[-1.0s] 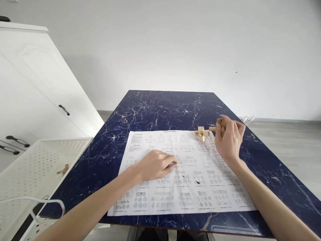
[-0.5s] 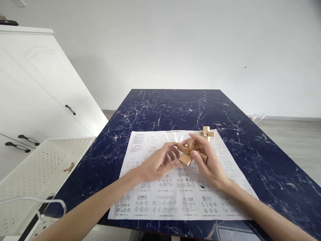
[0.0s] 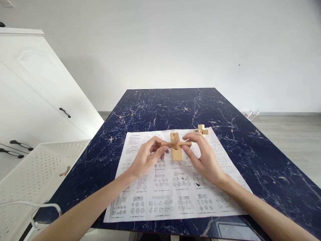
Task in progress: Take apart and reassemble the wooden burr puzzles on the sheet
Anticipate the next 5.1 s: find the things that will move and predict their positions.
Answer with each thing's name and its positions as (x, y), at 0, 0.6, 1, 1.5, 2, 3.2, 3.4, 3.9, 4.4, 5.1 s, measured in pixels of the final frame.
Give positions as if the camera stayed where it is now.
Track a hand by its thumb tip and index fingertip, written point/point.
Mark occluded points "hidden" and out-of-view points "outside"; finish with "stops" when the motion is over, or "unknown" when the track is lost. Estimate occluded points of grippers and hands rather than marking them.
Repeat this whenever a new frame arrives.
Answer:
flat wooden piece with closed slot: (176, 149) (171, 155) (171, 157) (169, 156) (169, 158) (172, 159) (172, 158) (172, 157) stops
flat notched wooden piece with black mark: (181, 144) (177, 151) (177, 150) (175, 154) (175, 156) (178, 153) stops
flat notched wooden piece: (175, 143) (170, 148) (170, 149) (168, 150) (168, 152) (166, 155) (167, 152) (168, 152) (167, 155) (167, 158)
left hand: (169, 147)/(167, 150) (178, 173)/(172, 139) (177, 173)/(173, 144) (175, 171)/(171, 145) (175, 174)/(171, 150) (182, 179)/(173, 143) (181, 177)/(173, 141) (180, 175)/(173, 140) (180, 173)/(174, 139) (179, 172)/(173, 140)
right hand: (184, 147)/(182, 140) (181, 151)/(179, 152) (179, 151)/(176, 150) (178, 155)/(175, 156) (177, 157)/(176, 159) (177, 160)/(174, 151) stops

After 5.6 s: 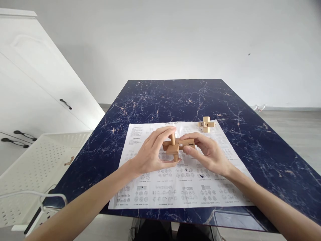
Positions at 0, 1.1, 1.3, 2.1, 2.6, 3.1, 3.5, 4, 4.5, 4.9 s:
flat wooden piece with closed slot: (175, 147) (175, 146) (176, 145) (179, 155) (181, 151) (181, 149) (176, 139) (176, 143) (173, 142) (174, 139)
flat notched wooden piece with black mark: (184, 144) (185, 143) (186, 144) (185, 151) (187, 150) (187, 150) (182, 139) (182, 142) (183, 139) (185, 138)
flat notched wooden piece: (173, 149) (175, 149) (177, 151) (184, 143) (187, 133) (188, 131) (184, 133) hidden hidden hidden
left hand: (182, 162)/(180, 131) (182, 164)/(179, 130) (183, 163)/(181, 131) (184, 168)/(185, 136) (183, 165)/(180, 148) (185, 174)/(178, 144) (183, 160)/(173, 136) (184, 165)/(175, 128) (182, 160)/(176, 128) (183, 158)/(174, 125)
right hand: (184, 149)/(179, 140) (184, 148)/(182, 140) (181, 158)/(181, 131) (183, 147)/(181, 133) (191, 136)/(185, 129) (182, 140)/(188, 128) (174, 156)/(176, 138) (186, 141)/(183, 141) (190, 136)/(186, 138) (193, 132)/(189, 135)

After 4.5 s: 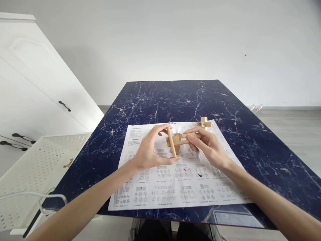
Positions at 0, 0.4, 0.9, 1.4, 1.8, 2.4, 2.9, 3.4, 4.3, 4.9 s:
flat wooden piece with closed slot: (172, 143) (171, 140) (170, 140) (170, 140) (164, 137) (167, 143) (166, 146) (166, 151) (164, 148) (149, 142)
flat notched wooden piece with black mark: (181, 139) (182, 139) (182, 138) (183, 137) (190, 145) (185, 149) (182, 147) (177, 152) (171, 148) (151, 132)
flat notched wooden piece: hidden hidden hidden hidden (177, 144) (177, 144) (174, 144) (170, 147) (167, 144) (155, 139)
left hand: (180, 160)/(174, 129) (181, 158)/(172, 126) (183, 158)/(172, 125) (180, 158)/(171, 126) (174, 150)/(167, 124) (178, 158)/(173, 132) (177, 159)/(176, 133) (180, 162)/(176, 143) (178, 155)/(176, 136) (156, 132)/(150, 123)
right hand: (188, 136)/(184, 138) (191, 133)/(187, 136) (192, 131)/(188, 135) (195, 130)/(191, 133) (193, 130)/(194, 141) (184, 136)/(188, 138) (183, 138)/(182, 135) (181, 146)/(174, 139) (180, 148)/(174, 146) (182, 147)/(177, 145)

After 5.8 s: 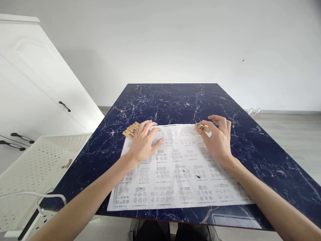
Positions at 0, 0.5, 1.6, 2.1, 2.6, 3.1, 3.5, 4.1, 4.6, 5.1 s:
pale C-shaped wooden block: (204, 127) (178, 142) (172, 153) (173, 152) (174, 159) (175, 152) (177, 145) stops
pale notched wooden bar with logo: (199, 127) (183, 139) (180, 153) (177, 156) (180, 165) (182, 163) (170, 151) (173, 146) stops
pale notched wooden bar: (186, 136) (173, 141) (170, 158) (170, 160) (167, 162) (169, 155) (183, 151) (185, 148) stops
left hand: (163, 138)/(161, 132) (180, 160)/(175, 132) (177, 165)/(177, 158) (172, 165)/(177, 158) (173, 173)/(177, 165) (175, 165)/(181, 155) (181, 159)/(183, 145) (176, 152)/(177, 143) (175, 151)/(176, 144) (172, 150)/(174, 142)
right hand: (199, 128)/(199, 126) (184, 142)/(184, 138) (182, 158)/(174, 151) (176, 173)/(173, 141) (173, 178)/(168, 151) (174, 167)/(171, 146) (174, 157)/(173, 140) (176, 152)/(177, 138) (175, 153)/(176, 137) (173, 155)/(177, 138)

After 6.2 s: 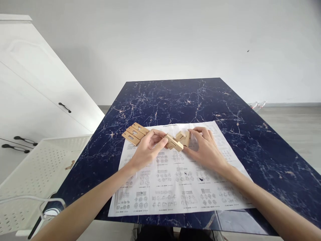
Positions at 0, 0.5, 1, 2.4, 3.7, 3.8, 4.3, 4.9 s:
pale C-shaped wooden block: (187, 139) (189, 139) (192, 139) (192, 139) (169, 149) (166, 147) hidden hidden
pale notched wooden bar with logo: (168, 139) (174, 147) (169, 154) (174, 139) (164, 153) (162, 151) hidden hidden
pale notched wooden bar: (176, 145) (180, 152) (184, 156) (197, 143) (173, 147) (170, 145) (162, 140) (151, 134)
left hand: (168, 139)/(167, 138) (174, 145)/(173, 144) (179, 159)/(179, 151) (169, 140)/(169, 140) (177, 156)/(174, 142) (173, 151)/(172, 141) (166, 144)/(163, 145) (161, 137)/(155, 146)
right hand: (182, 145)/(186, 134) (183, 145)/(185, 151) (184, 143)/(190, 156) (199, 132)/(207, 146) (181, 150)/(171, 144) (182, 149)/(173, 144) stops

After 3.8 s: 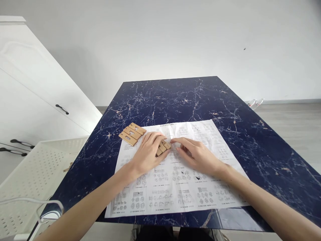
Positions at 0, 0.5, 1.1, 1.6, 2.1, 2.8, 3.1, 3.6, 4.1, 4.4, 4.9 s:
pale C-shaped wooden block: (162, 147) hidden hidden (140, 142) stops
pale notched wooden bar with logo: (159, 151) hidden hidden (134, 145) stops
pale notched wooden bar: (167, 145) (158, 140) (148, 134) (147, 140) stops
left hand: (170, 150)/(169, 141) (163, 144)/(160, 145) (157, 137)/(152, 146) (171, 162)/(161, 169) (169, 161)/(160, 169) (148, 171)/(140, 184) (139, 179)/(129, 195) (141, 179)/(131, 195) (141, 179)/(131, 195) (141, 178)/(130, 195) (131, 149)/(127, 160)
right hand: (178, 149)/(170, 143) (179, 149)/(172, 146) (178, 148)/(171, 145) (178, 148)/(173, 150) (178, 148)/(172, 150) (189, 163)/(184, 158) (200, 180)/(197, 179) (202, 185)/(199, 185) (203, 184)/(199, 185) stops

